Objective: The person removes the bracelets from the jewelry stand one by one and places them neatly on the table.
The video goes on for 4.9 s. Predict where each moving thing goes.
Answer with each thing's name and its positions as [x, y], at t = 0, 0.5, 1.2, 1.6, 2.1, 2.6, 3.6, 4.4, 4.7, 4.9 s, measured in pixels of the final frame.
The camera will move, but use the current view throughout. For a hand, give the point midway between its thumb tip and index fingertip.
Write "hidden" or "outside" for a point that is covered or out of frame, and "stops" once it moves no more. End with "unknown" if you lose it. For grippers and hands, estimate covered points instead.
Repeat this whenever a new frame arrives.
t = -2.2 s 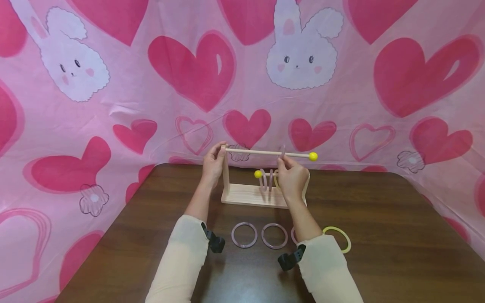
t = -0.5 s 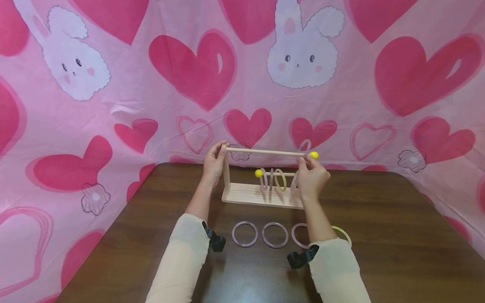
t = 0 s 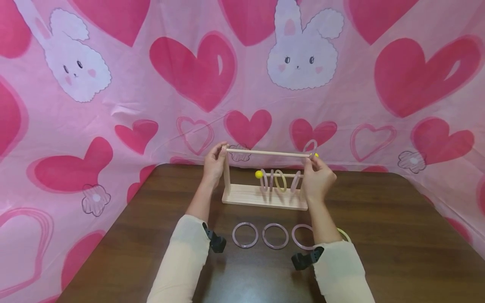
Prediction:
translucent pink bracelet: [309, 151] [312, 153] [324, 158] [331, 159] [338, 163] [344, 168] [358, 187] [372, 207] [374, 216] [375, 224]
right hand: [310, 157] [316, 158] [329, 162] [342, 162] [354, 167] [363, 171] [375, 188] [393, 209] [393, 218] [394, 224]

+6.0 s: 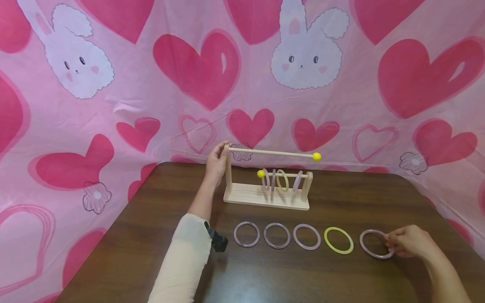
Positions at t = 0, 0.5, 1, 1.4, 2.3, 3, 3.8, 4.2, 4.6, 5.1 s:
right hand: [392, 241] [392, 240] [389, 227] [371, 212] [347, 194] [324, 186] [302, 179] [293, 177] [278, 177] [269, 179]

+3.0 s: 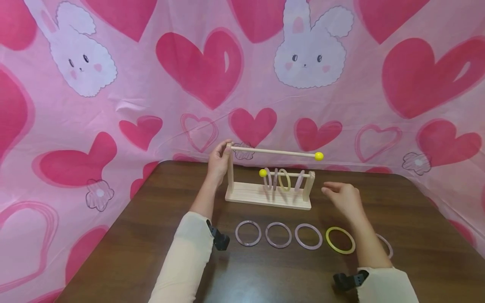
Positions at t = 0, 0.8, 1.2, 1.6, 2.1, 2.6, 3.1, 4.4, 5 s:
right hand: [326, 186] [305, 179] [295, 176] [280, 176] [271, 178] [266, 182] [268, 182] [269, 176] [268, 176]

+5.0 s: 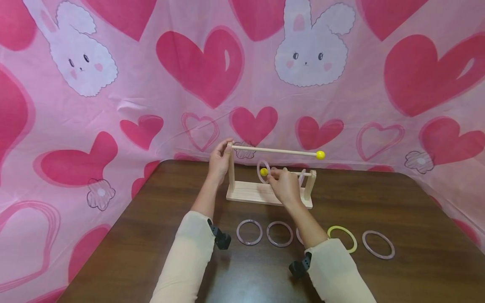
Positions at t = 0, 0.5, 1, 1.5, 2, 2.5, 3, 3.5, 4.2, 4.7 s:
pale pink bracelet: [264, 172] [263, 171] [263, 170] [264, 170] [265, 170] [267, 174] [267, 181] [264, 189] [261, 199] [257, 210]
right hand: [269, 175] [270, 175] [271, 175] [273, 174] [274, 176] [276, 180] [275, 186] [274, 194] [273, 205] [270, 213]

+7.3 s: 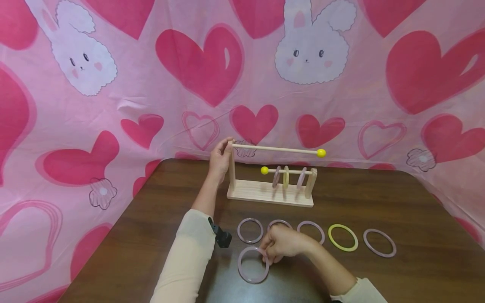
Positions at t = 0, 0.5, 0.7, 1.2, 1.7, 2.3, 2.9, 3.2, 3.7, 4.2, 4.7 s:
right hand: [264, 260] [264, 260] [264, 259] [266, 256] [267, 250] [266, 237] [267, 212] [270, 202] [275, 185] [277, 179] [273, 179]

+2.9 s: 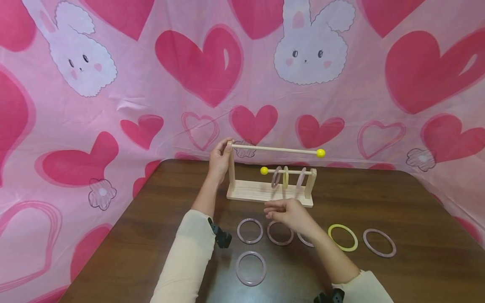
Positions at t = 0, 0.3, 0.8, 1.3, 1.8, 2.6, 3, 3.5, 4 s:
right hand: [267, 213] [269, 202] [275, 185] [277, 179] [273, 179] [278, 181] stops

